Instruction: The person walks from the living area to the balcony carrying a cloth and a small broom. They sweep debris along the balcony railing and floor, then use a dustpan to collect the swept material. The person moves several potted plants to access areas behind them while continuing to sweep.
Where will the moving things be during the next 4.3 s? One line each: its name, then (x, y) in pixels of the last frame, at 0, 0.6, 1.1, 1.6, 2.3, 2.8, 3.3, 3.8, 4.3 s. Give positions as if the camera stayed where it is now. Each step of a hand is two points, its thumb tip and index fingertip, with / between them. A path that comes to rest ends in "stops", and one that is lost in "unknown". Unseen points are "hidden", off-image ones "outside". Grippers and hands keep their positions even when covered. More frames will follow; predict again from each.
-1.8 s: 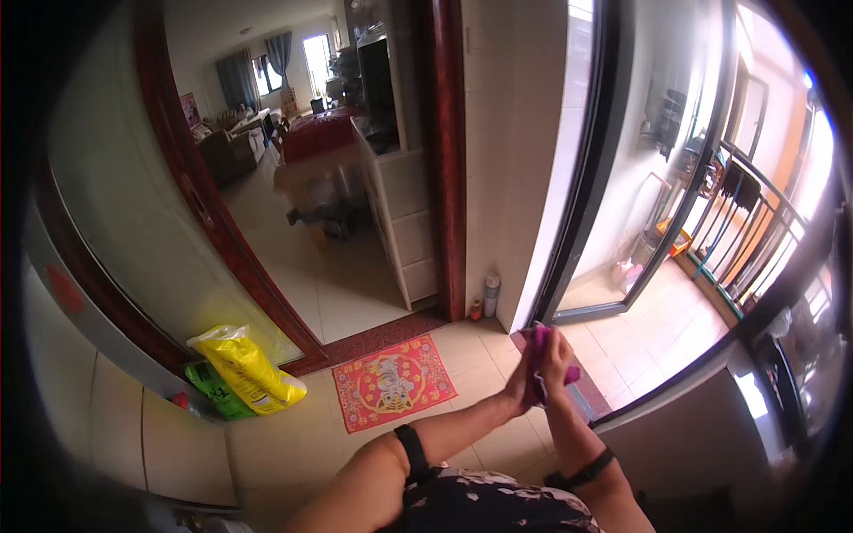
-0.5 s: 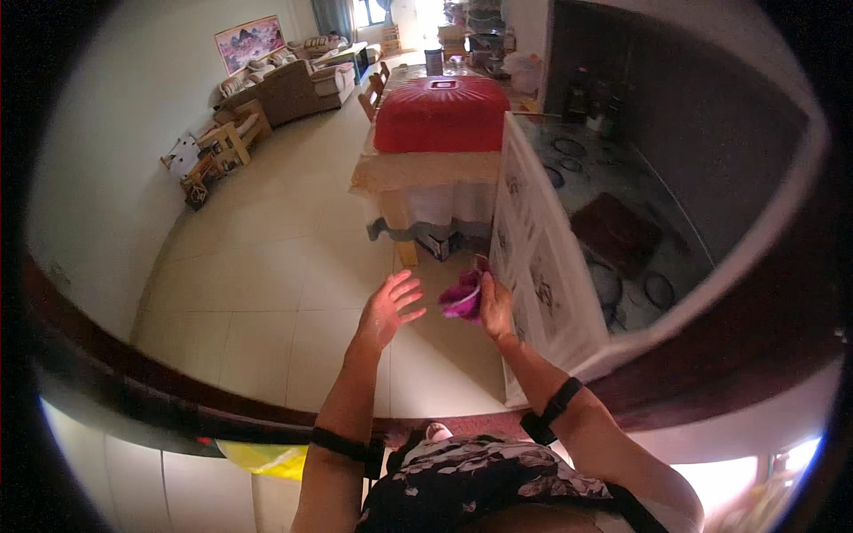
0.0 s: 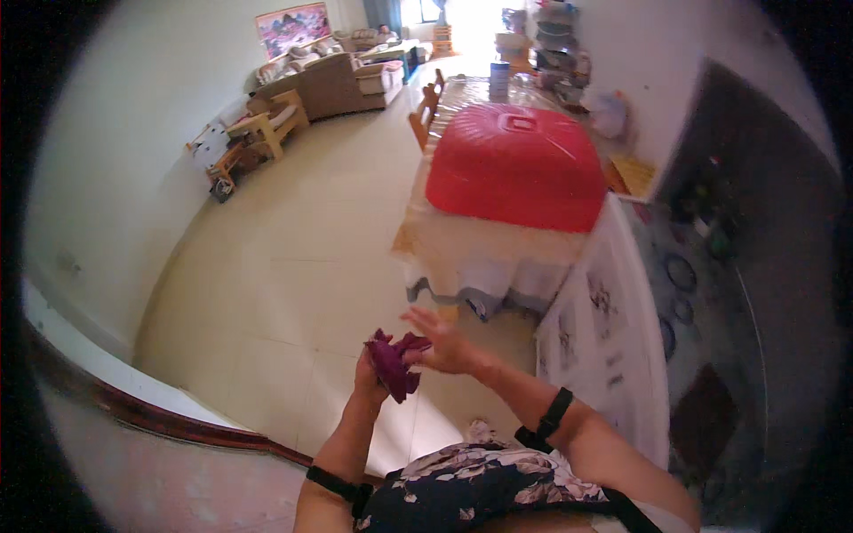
purple cloth: (395, 361) (400, 189) (434, 133) (470, 149) (479, 123) (475, 113) (460, 106) (458, 107) (478, 110)
left hand: (371, 338)/(393, 336) (308, 245)/(311, 252) (311, 216)/(310, 223) (294, 203)/(294, 206) (379, 129)/(379, 130) (405, 113)/(405, 115) (433, 97)/(433, 99) (457, 84)/(469, 80) (466, 92)/(479, 89)
right hand: (404, 358)/(402, 324) (400, 182)/(405, 178) (437, 128)/(448, 121) (471, 151)/(477, 147) (480, 121)/(486, 121) (474, 112)/(482, 112) (458, 103)/(465, 106) (457, 106)/(467, 107) (475, 109)/(480, 112)

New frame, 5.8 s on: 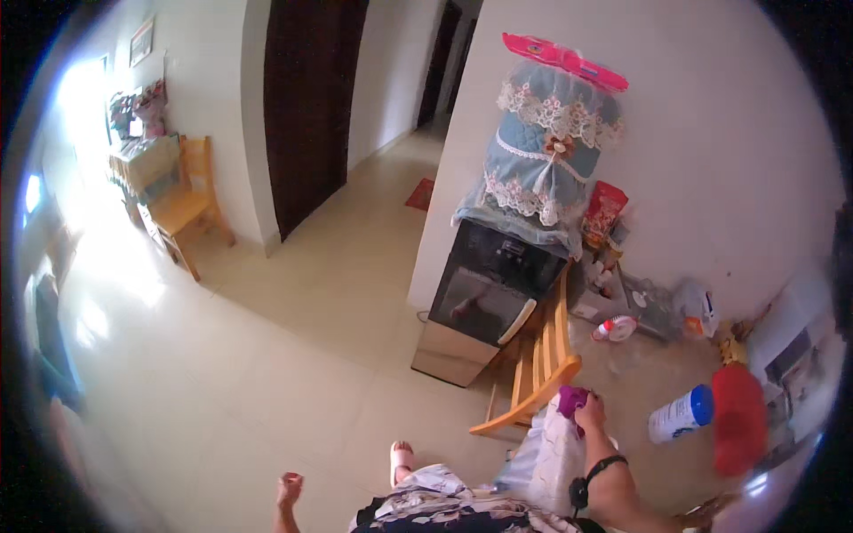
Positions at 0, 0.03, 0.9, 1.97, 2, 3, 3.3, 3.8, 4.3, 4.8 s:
purple cloth: (572, 402) (570, 403) (497, 367) (496, 261) (492, 260) (411, 168) (433, 156) (460, 138) (482, 148) (498, 163)
left hand: (298, 475)/(298, 476) (304, 473)/(304, 474) (264, 350)/(264, 352) (304, 233)/(305, 237) (307, 230)/(308, 233) (373, 161)/(374, 166) (407, 151)/(406, 155) (464, 136)/(465, 144) (487, 148)/(487, 152) (503, 164)/(503, 168)
right hand: (579, 409)/(591, 396) (578, 407)/(589, 394) (502, 369)/(520, 358) (490, 260)/(505, 263) (488, 258)/(502, 260) (411, 167)/(415, 169) (435, 157)/(438, 157) (459, 138)/(464, 136) (481, 162)/(485, 167) (486, 172)/(488, 178)

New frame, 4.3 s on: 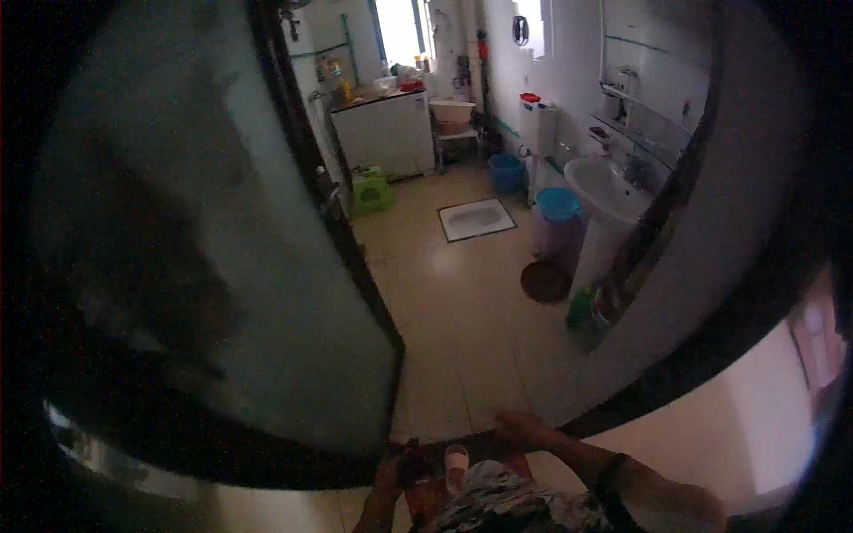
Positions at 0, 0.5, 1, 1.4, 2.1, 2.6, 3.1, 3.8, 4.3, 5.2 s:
purple cloth: (413, 464) (403, 406) (420, 359) (421, 300) (547, 197) (563, 197) (539, 186) (479, 230) (412, 311) outside
red cloth: (530, 97) (530, 97) (530, 97) (530, 97) (530, 97) (530, 97) (516, 88) (539, 196) (499, 303) (635, 514)
left hand: (409, 448)/(415, 443) (408, 389)/(409, 391) (426, 342)/(428, 346) (425, 284)/(430, 287) (498, 149)/(499, 151) (518, 103)/(521, 101) (526, 103)/(527, 100) (543, 196)/(544, 202) (545, 273)/(539, 281) outside
right hand: (498, 433)/(499, 420) (512, 407)/(514, 401) (517, 394)/(519, 389) (488, 278)/(491, 277) (547, 198)/(548, 197) (563, 192)/(568, 199) (537, 183)/(542, 189) (480, 222)/(481, 241) (411, 304)/(409, 321) outside

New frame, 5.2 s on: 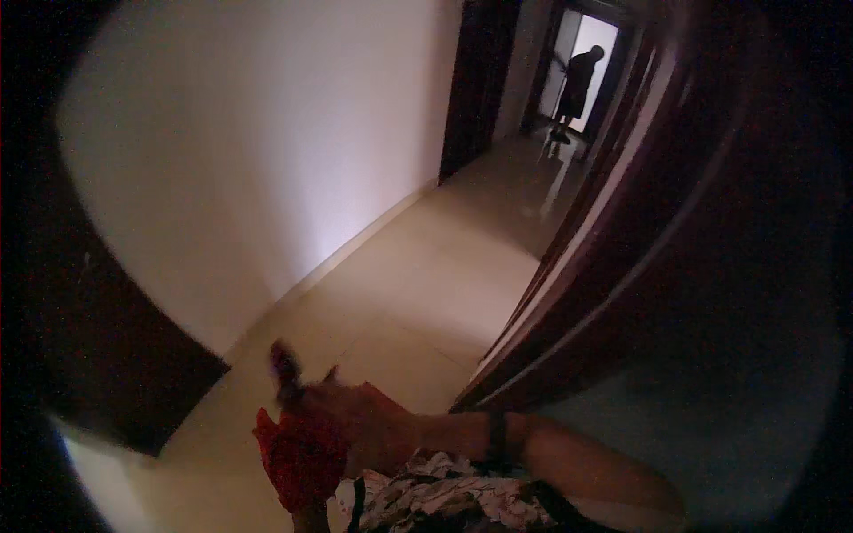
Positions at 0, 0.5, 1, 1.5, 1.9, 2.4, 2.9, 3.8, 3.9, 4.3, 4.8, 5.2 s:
purple cloth: (289, 380) (251, 294) (204, 311) (238, 245) (296, 202) (313, 196) (318, 176) (271, 179) (263, 169) (232, 158) (149, 213) (83, 334)
red cloth: (304, 453) (239, 294) (203, 303) (238, 238) (295, 199) (314, 193) (317, 174) (271, 180) (263, 169) (234, 160) (151, 208) (74, 315)
small straw broom: hidden hidden hidden hidden hidden hidden hidden (422, 76) (422, 76) (400, 110) (249, 201) (141, 287)
left hand: (283, 431)/(299, 427) (232, 280)/(244, 277) (188, 295)/(198, 292) (222, 228)/(231, 230) (280, 192)/(287, 194) (305, 186)/(315, 190) (306, 166)/(312, 172) (257, 170)/(261, 169) (251, 162)/(257, 160) (236, 162)/(244, 159) (141, 210)/(148, 205) (64, 343)/(70, 333)
right hand: (341, 420)/(332, 403) (263, 341)/(255, 336) (322, 257)/(320, 256) (366, 164)/(366, 165) (432, 165)/(429, 168) (505, 166)/(503, 167) (476, 134)/(475, 132) (495, 120)/(501, 115) (490, 121)/(495, 112) (448, 101)/(446, 89) (299, 211)/(300, 205) (187, 285)/(185, 285)

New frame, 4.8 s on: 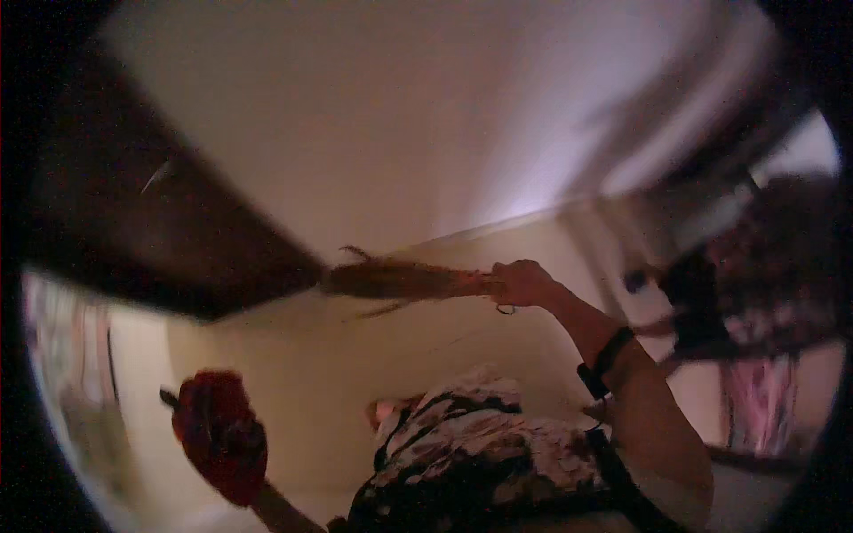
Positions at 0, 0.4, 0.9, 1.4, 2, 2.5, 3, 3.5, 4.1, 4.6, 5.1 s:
purple cloth: (217, 429) (173, 502) (147, 482) (139, 471) (110, 425) (80, 342) (84, 237) (101, 183) (144, 85) (169, 48) (204, 15)
red cloth: (220, 440) (179, 520) (155, 500) (145, 487) (114, 441) (79, 353) (80, 247) (96, 190) (139, 90) (166, 50) (201, 17)
small straw broom: (420, 281) (219, 347) (150, 362) (139, 350) (134, 282) (138, 266) (146, 213) (150, 159) (195, 100) (203, 47) (231, 20)
left hand: (196, 396)/(209, 410) (150, 497)/(155, 497) (143, 481)/(140, 479) (129, 483)/(127, 470) (101, 436)/(102, 425) (73, 344)/(74, 334) (76, 236)/(81, 230) (95, 183)/(100, 179) (142, 84)/(147, 83) (169, 46)/(170, 46) (202, 14)/(206, 13)
right hand: (495, 299)/(500, 277) (290, 363)/(287, 333) (171, 364)/(179, 365) (150, 363)/(153, 360) (154, 299)/(159, 280) (169, 276)/(175, 267) (170, 229)/(179, 225) (166, 175)/(175, 168) (206, 114)/(212, 114) (212, 57)/(217, 55) (239, 28)/(244, 28)

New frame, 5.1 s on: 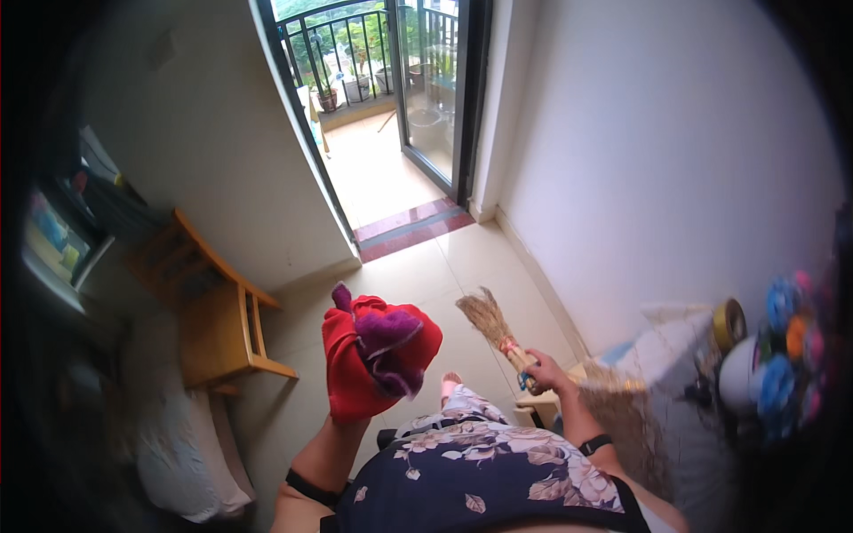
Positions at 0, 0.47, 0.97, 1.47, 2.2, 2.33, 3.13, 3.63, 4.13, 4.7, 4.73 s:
purple cloth: (386, 344) (367, 161) (383, 75) (346, 70) (339, 48) (345, 41) (372, 36) (379, 34) (402, 28) (418, 52) (419, 53)
red cloth: (364, 365) (347, 172) (369, 81) (336, 75) (332, 49) (338, 41) (366, 34) (375, 31) (400, 25) (418, 49) (420, 50)
small straw broom: (501, 338) (432, 175) (420, 127) (380, 92) (389, 79) (393, 78) (426, 76) (420, 84) (420, 102) (453, 113) (455, 112)
dark-framed glass door: (432, 93) (432, 93) (432, 93) (432, 93) (432, 93) (432, 93) (432, 93) (418, 72) (409, 108) stops
left hand: (336, 311)/(382, 320) (337, 149)/(373, 149) (376, 70)/(385, 75) (326, 69)/(340, 65) (333, 44)/(340, 45) (340, 37)/(347, 38) (374, 30)/(375, 33) (384, 29)/(383, 31) (411, 23)/(409, 26) (433, 50)/(428, 52) (434, 52)/(429, 53)
right hand: (524, 370)/(524, 353) (458, 201)/(455, 187) (435, 136)/(434, 132) (398, 95)/(395, 94) (393, 84)/(400, 82) (392, 83)/(400, 83) (412, 78)/(423, 81) (407, 84)/(413, 89) (408, 100)/(412, 106) (437, 110)/(444, 118) (439, 110)/(447, 118)

